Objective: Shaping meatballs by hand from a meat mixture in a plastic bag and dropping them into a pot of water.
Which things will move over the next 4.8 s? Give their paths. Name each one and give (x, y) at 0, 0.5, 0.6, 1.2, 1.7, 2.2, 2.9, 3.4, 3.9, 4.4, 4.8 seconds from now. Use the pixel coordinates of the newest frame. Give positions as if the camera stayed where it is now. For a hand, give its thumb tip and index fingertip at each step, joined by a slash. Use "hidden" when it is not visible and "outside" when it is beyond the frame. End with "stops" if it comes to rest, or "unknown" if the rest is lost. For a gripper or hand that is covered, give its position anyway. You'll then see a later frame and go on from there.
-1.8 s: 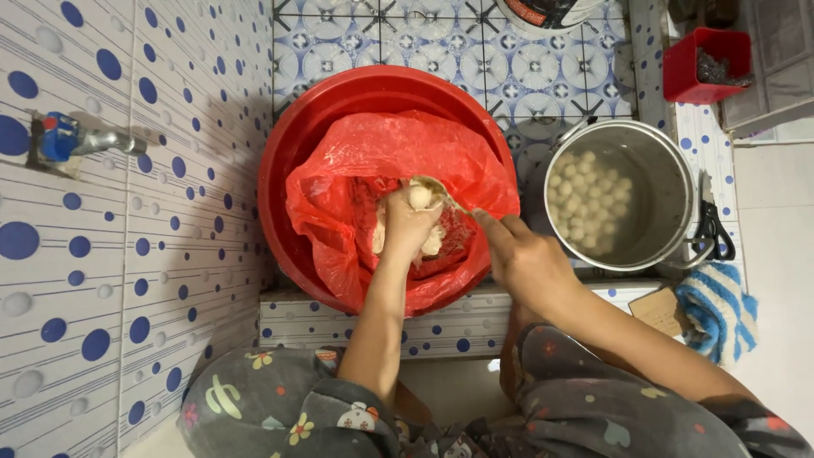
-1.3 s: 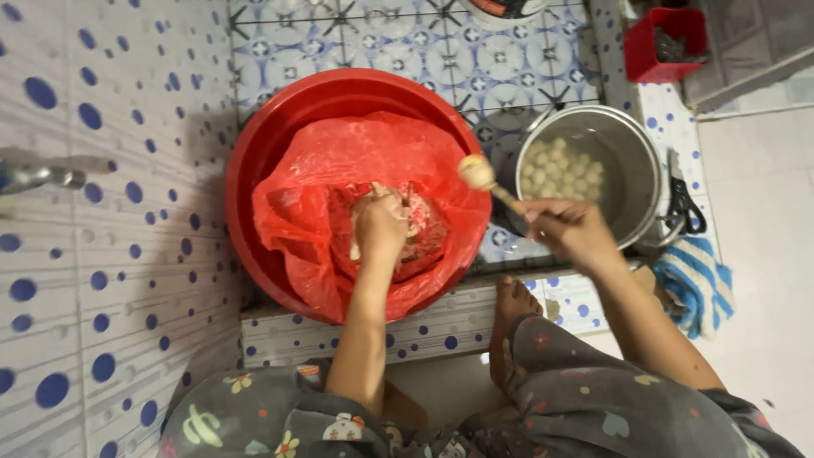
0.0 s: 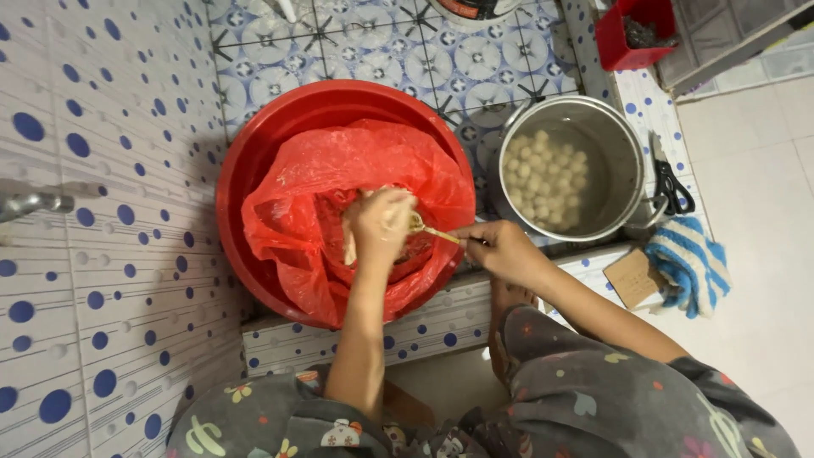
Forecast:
gold spoon: (435, 232) (478, 185) (473, 189) (469, 191) (469, 194) (468, 194) (463, 194) (417, 192) (420, 224) (554, 182) (551, 183)
beige meat mixture: (379, 229) (378, 227) (376, 224) (382, 232) (376, 235) (378, 238) (379, 238) (380, 247) (353, 227) (382, 214) (377, 216)
pale meatball: hidden hidden hidden hidden (354, 199) (358, 202) (358, 203) (372, 206) (393, 215) (537, 167) hidden
left hand: (414, 201)/(408, 196) (385, 196)/(372, 195) (368, 189)/(369, 190) (399, 195)/(386, 200) (396, 192)/(380, 203) (396, 197)/(381, 202) (400, 199)/(383, 211) (407, 210)/(392, 200) (400, 218)/(388, 202) (404, 227)/(394, 209) (386, 253)/(373, 232)
right hand: (467, 248)/(452, 242) (502, 214)/(496, 199) (500, 218)/(492, 204) (495, 220)/(487, 207) (494, 220)/(487, 206) (493, 220)/(486, 207) (489, 220)/(481, 206) (468, 216)/(444, 201) (459, 242)/(443, 234) (574, 203)/(566, 191) (573, 204)/(563, 195)

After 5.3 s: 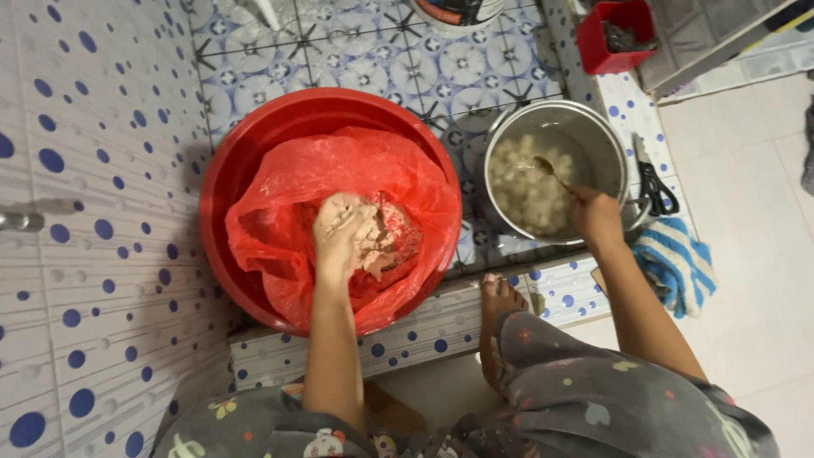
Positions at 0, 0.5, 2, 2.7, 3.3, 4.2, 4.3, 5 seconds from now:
gold spoon: (558, 179) (565, 166) (451, 199) (428, 191) (395, 223) (548, 149) (502, 163) (431, 246)
beige meat mixture: (364, 232) (368, 241) (366, 247) (372, 252) (344, 248) (376, 238) (377, 240) (366, 233)
left hand: (363, 208)/(355, 199) (374, 207)/(363, 205) (375, 203)/(377, 206) (389, 208)/(380, 197) (379, 224)/(374, 215) (387, 214)/(379, 221) (389, 209)/(377, 216) (384, 202)/(378, 194)
right hand: (579, 202)/(569, 191) (584, 192)/(578, 178) (482, 226)/(473, 212) (473, 217)/(451, 201) (439, 247)/(417, 236) (557, 182)/(552, 169) (527, 194)/(520, 186) (472, 256)/(457, 250)

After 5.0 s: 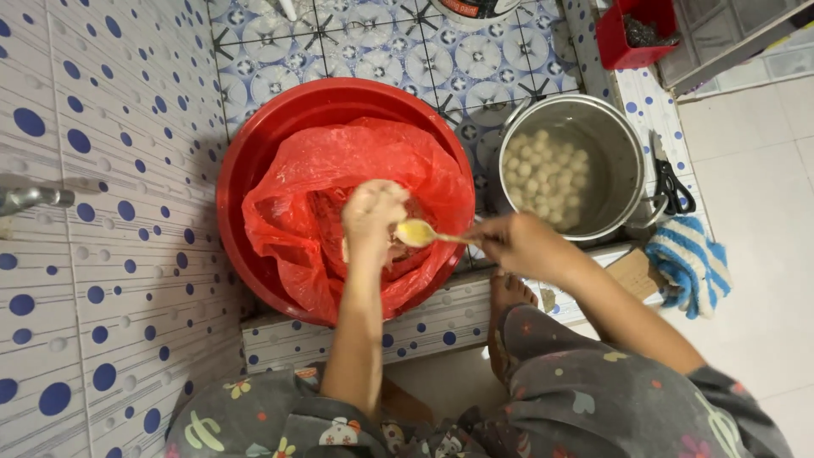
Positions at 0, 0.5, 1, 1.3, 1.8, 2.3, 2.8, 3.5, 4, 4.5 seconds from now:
gold spoon: (443, 237) (446, 224) (448, 220) (457, 208) (458, 206) (456, 205) (458, 205) (459, 205) (411, 200) (420, 220)
beige meat mixture: (379, 223) (383, 230) (382, 227) (383, 229) (378, 234) (382, 237) (381, 234) (380, 240) (383, 244) (358, 229)
pale meatball: hidden hidden hidden hidden hidden (368, 199) (358, 203) (362, 204) (376, 204) (393, 210)
left hand: (397, 192)/(392, 184) (375, 183)/(378, 188) (391, 192)/(372, 200) (383, 185)/(381, 195) (389, 193)/(379, 191) (408, 198)/(388, 205) (392, 197)/(382, 205) (401, 199)/(385, 207) (409, 205)/(392, 204) (398, 222)/(391, 208)
right hand: (484, 247)/(469, 241) (480, 245)/(468, 235) (482, 239)/(469, 229) (490, 231)/(476, 219) (491, 230)/(481, 215) (492, 231)/(482, 217) (492, 230)/(483, 216) (490, 230)/(481, 217) (460, 220)/(437, 210) (459, 239)/(443, 230)

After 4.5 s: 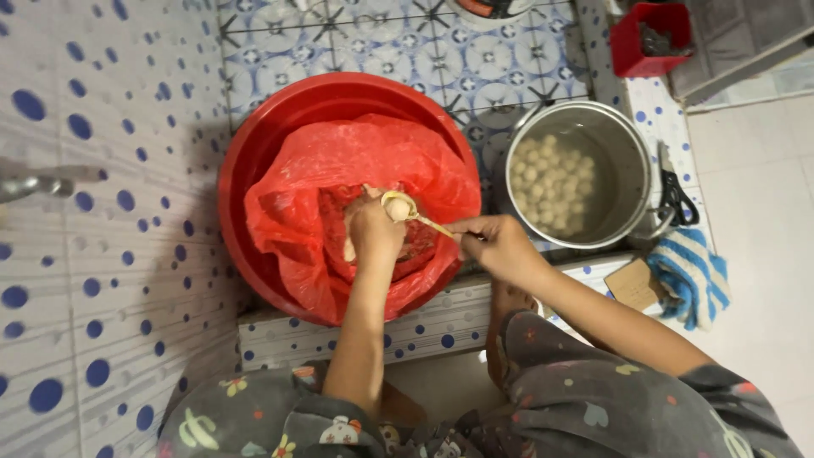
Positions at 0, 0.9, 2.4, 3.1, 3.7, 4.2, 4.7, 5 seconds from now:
gold spoon: (426, 221) (523, 169) (557, 189) (561, 174) (503, 170) (426, 201) (437, 225) (558, 180)
beige meat mixture: (360, 226) (391, 224) (397, 230) (387, 232) (388, 246) (357, 241) (368, 220) (387, 216)
pale meatball: hidden hidden (381, 197) (379, 199) (377, 200) (385, 208) (410, 209) (539, 157)
left hand: (401, 221)/(394, 207) (405, 192)/(392, 200) (412, 208)/(398, 202) (397, 202)/(394, 197) (410, 204)/(393, 206) (416, 213)/(403, 211) (395, 235)/(392, 218) (398, 248)/(394, 227)
right hand: (465, 242)/(448, 232) (543, 205)/(536, 194) (576, 214)/(568, 200) (582, 199)/(574, 188) (531, 201)/(525, 185) (473, 226)/(449, 214) (473, 240)/(460, 229) (575, 203)/(567, 195)

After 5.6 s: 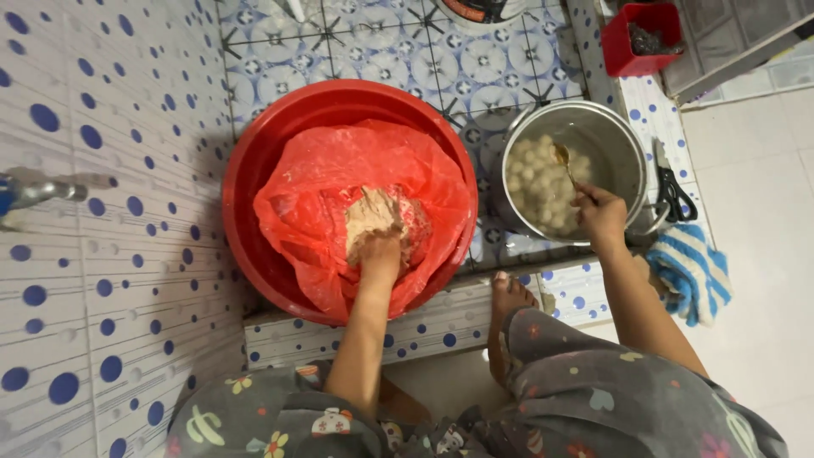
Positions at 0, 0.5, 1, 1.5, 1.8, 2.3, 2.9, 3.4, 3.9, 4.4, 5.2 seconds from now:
gold spoon: (571, 176) (565, 181) (542, 177) (400, 232) (386, 250) (420, 237) (553, 189) (558, 173) (543, 167) (504, 180) (396, 198)
beige meat mixture: (373, 220) (368, 226) (361, 217) (353, 233) (350, 222) (364, 232) (377, 227) (376, 229) (371, 220) (382, 235) (379, 238)
left hand: (397, 242)/(397, 242) (386, 261)/(392, 242) (345, 194)/(352, 200) (350, 203)/(331, 205) (317, 190)/(338, 195) (374, 198)/(356, 199) (383, 202)/(369, 197) (379, 196)/(373, 193) (367, 189)/(368, 199) (398, 203)/(385, 206) (393, 203)/(387, 203)
right hand: (582, 198)/(578, 189) (578, 202)/(579, 196) (552, 200)/(551, 189) (419, 248)/(412, 246) (411, 275)/(418, 280) (469, 251)/(446, 244) (575, 207)/(566, 199) (580, 195)/(572, 185) (565, 194)/(563, 182) (532, 207)/(526, 193) (443, 229)/(420, 209)

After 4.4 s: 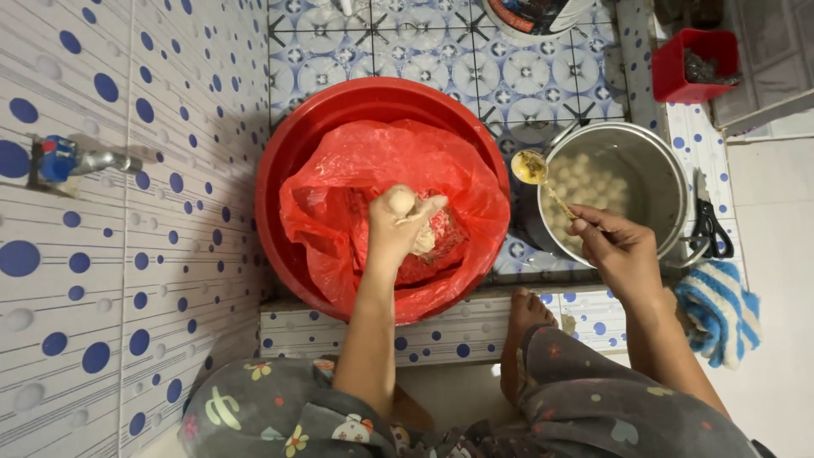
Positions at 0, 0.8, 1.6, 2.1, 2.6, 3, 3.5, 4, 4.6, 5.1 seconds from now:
gold spoon: (552, 193) (443, 200) (593, 207) (601, 183) (614, 176) (626, 174) (618, 179) (608, 180) stops
beige meat mixture: (418, 234) (413, 237) (409, 224) (411, 220) (406, 220) (414, 225) (423, 233) stops
pale meatball: (401, 201) (406, 199) (574, 191) hidden hidden hidden hidden hidden hidden hidden
left hand: (438, 204)/(425, 205) (430, 203)/(425, 202) (406, 248)/(401, 213) (402, 207)/(410, 200) (396, 190)/(386, 183) (418, 203)/(407, 192) (429, 205)/(420, 207) (427, 205)/(419, 191) (430, 203)/(421, 188) (424, 196)/(425, 196)
right hand: (579, 224)/(573, 208) (487, 237)/(466, 213) (609, 225)/(601, 216) (616, 210)/(612, 201) (629, 206)/(628, 192) (638, 205)/(637, 190) (631, 208)/(626, 194) (622, 211)/(616, 195) stops

